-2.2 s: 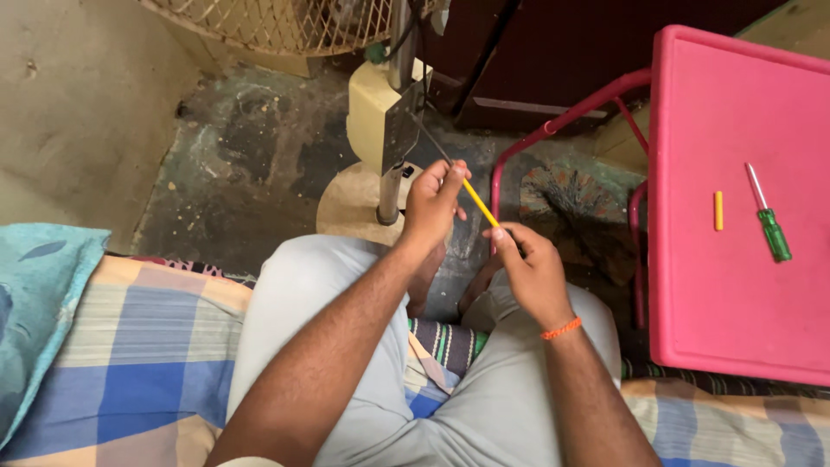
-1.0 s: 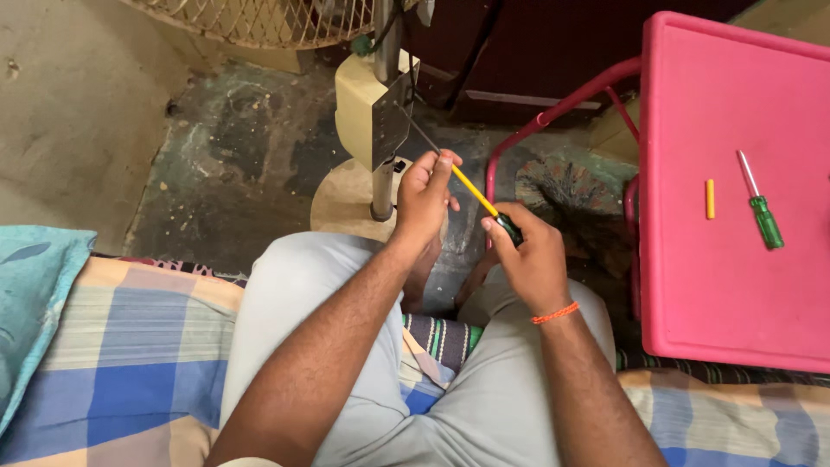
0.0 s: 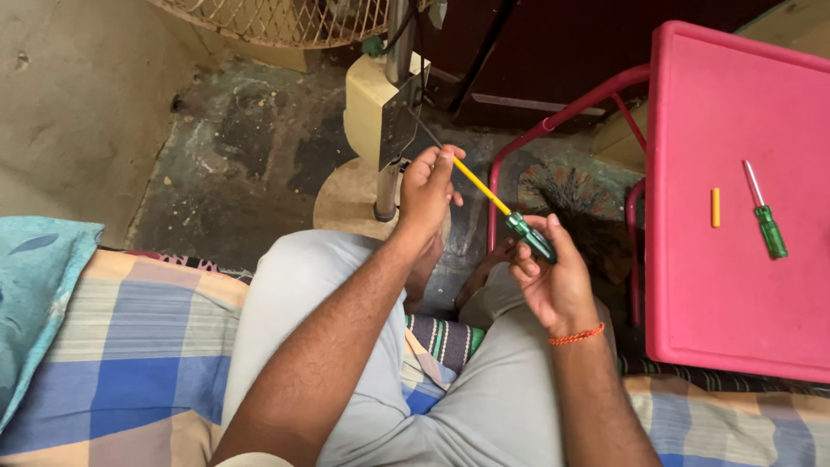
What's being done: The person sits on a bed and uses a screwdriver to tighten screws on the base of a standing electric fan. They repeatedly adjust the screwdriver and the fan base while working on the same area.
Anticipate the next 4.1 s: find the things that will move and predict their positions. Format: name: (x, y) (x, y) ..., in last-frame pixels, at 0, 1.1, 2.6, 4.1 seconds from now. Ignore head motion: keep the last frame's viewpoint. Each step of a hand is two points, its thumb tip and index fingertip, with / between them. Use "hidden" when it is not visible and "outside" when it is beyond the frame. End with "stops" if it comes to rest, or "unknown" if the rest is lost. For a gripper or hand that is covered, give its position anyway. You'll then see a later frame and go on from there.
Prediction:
left hand: (447, 151)/(463, 157) (446, 146)/(461, 140) (444, 146)/(455, 135) (445, 146)/(454, 139)
right hand: (553, 221)/(529, 223) (535, 226)/(535, 215) (532, 221)/(531, 215) (533, 215)/(531, 214)

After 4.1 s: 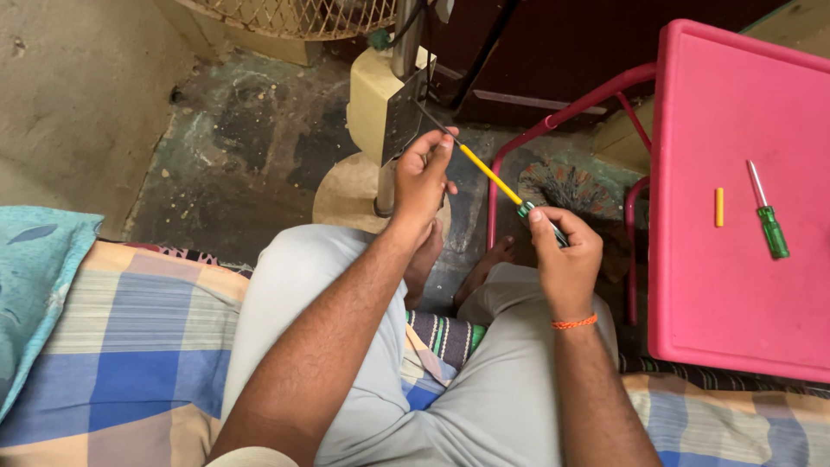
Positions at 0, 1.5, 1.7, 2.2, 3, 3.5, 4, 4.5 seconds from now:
right hand: (535, 212)/(532, 212) (539, 215)/(531, 225) (542, 214)/(528, 234) (525, 221)/(515, 232) (529, 218)/(529, 221) (531, 215)/(533, 215) (531, 215)/(532, 216) (536, 217)/(528, 221)

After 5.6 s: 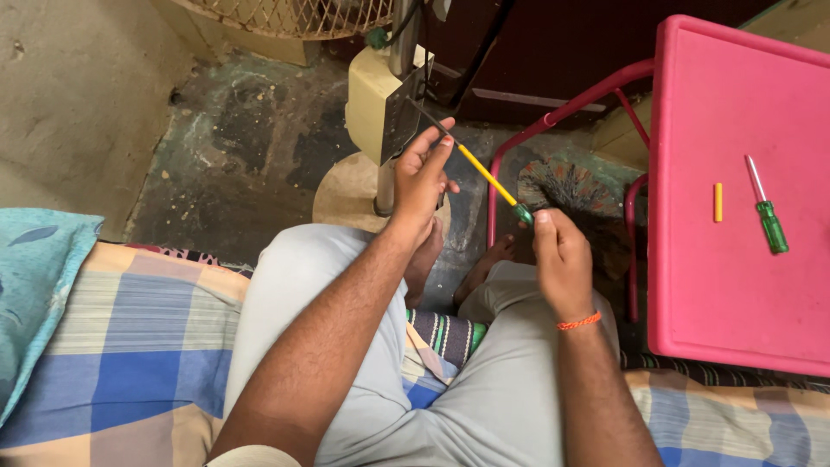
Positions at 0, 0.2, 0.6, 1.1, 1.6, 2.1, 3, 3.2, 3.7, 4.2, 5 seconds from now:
long screwdriver with yellow sleeve and green handle: (479, 167) (485, 165) (486, 164) (485, 163) (480, 169) (480, 170) (400, 183) (399, 176) (405, 183) stops
left hand: (449, 143)/(450, 122) (446, 145)/(448, 125) (445, 145)/(446, 125) (443, 145)/(443, 127) (445, 146)/(451, 132) (457, 155)/(468, 148) (393, 167)/(406, 176) (396, 164)/(409, 176) stops
right hand: (542, 213)/(531, 225) (542, 219)/(545, 210) (548, 215)/(546, 210) (532, 218)/(542, 207) (522, 219)/(533, 211) (514, 223)/(531, 212) (406, 102)/(408, 107) (402, 106)/(404, 110) (399, 103)/(405, 103) (404, 112)/(402, 107) (400, 106)/(404, 100)

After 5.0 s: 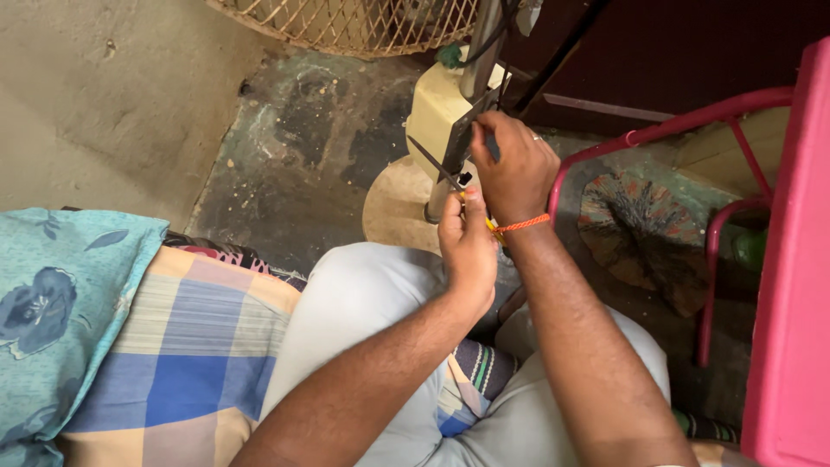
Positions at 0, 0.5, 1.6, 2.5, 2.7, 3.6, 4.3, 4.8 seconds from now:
long screwdriver with yellow sleeve and green handle: (476, 209) (483, 212) (554, 233) (549, 229) (548, 230) (549, 229) (552, 222) (560, 215)
left hand: (472, 191)/(484, 208) (479, 190)/(492, 204) (543, 197)/(547, 215) (553, 198)/(542, 222) (553, 198)/(537, 224) (553, 196)/(536, 225) (546, 187)/(547, 209) (549, 187)/(538, 211)
right hand: (477, 126)/(484, 119) (479, 124)/(488, 124) (577, 308)/(585, 273) (579, 295)/(568, 267) (582, 294)/(567, 267) (584, 289)/(570, 265) (596, 296)/(607, 278) (629, 279)/(618, 273)

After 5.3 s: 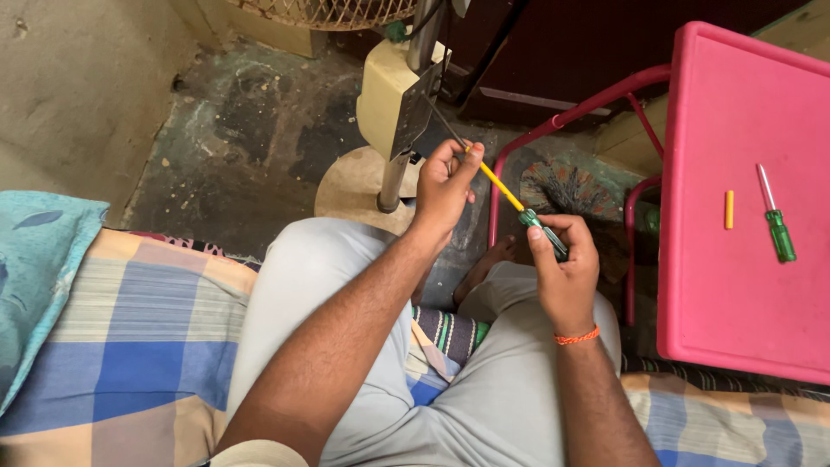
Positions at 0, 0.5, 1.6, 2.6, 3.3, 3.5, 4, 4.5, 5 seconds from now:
long screwdriver with yellow sleeve and green handle: (490, 174) (490, 175) (494, 173) (486, 176) (494, 169) (496, 173) (488, 175) (482, 180) (469, 191)
left hand: (477, 148)/(477, 157) (478, 148)/(480, 156) (479, 146)/(476, 152) (471, 142)/(464, 156) (475, 146)/(473, 153) (493, 170)/(501, 157) (485, 167)/(490, 162) (481, 162)/(477, 168) (471, 169)/(464, 175)
right hand: (533, 229)/(540, 223) (533, 229)/(539, 225) (546, 221)/(541, 236) (528, 242)/(533, 235) (547, 218)/(538, 227) (547, 210)/(534, 231) (548, 213)/(524, 234) (516, 223)/(511, 233) (497, 267)/(478, 251)

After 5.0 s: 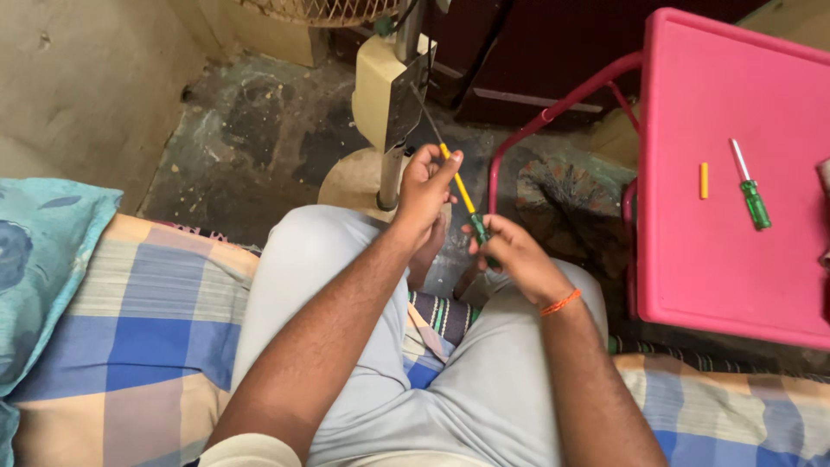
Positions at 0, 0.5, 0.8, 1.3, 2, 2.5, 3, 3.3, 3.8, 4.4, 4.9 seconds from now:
long screwdriver with yellow sleeve and green handle: (456, 176) (453, 201) (401, 206) (433, 213) (430, 195) (419, 209) (390, 193) (390, 192) (390, 184) (393, 184) (396, 186)
small metal screw: hidden hidden hidden hidden hidden hidden (434, 182) (429, 144) (407, 134) stops
left hand: (457, 156)/(452, 163) (456, 171)/(456, 191) (400, 175)/(419, 194) (426, 185)/(439, 221) (411, 165)/(464, 159) (394, 183)/(439, 181) (364, 169)/(402, 172) (367, 164)/(402, 170) (373, 159)/(407, 169) (379, 161)/(411, 172) (383, 160)/(411, 172)
right hand: (484, 246)/(466, 232) (472, 278)/(465, 263) (467, 244)/(469, 227) (454, 224)/(449, 216) (439, 221)/(440, 201) (426, 232)/(424, 215) (451, 184)/(445, 181) (429, 152)/(428, 138) (412, 146)/(412, 144) (411, 139)/(413, 134) (414, 129)/(405, 145)

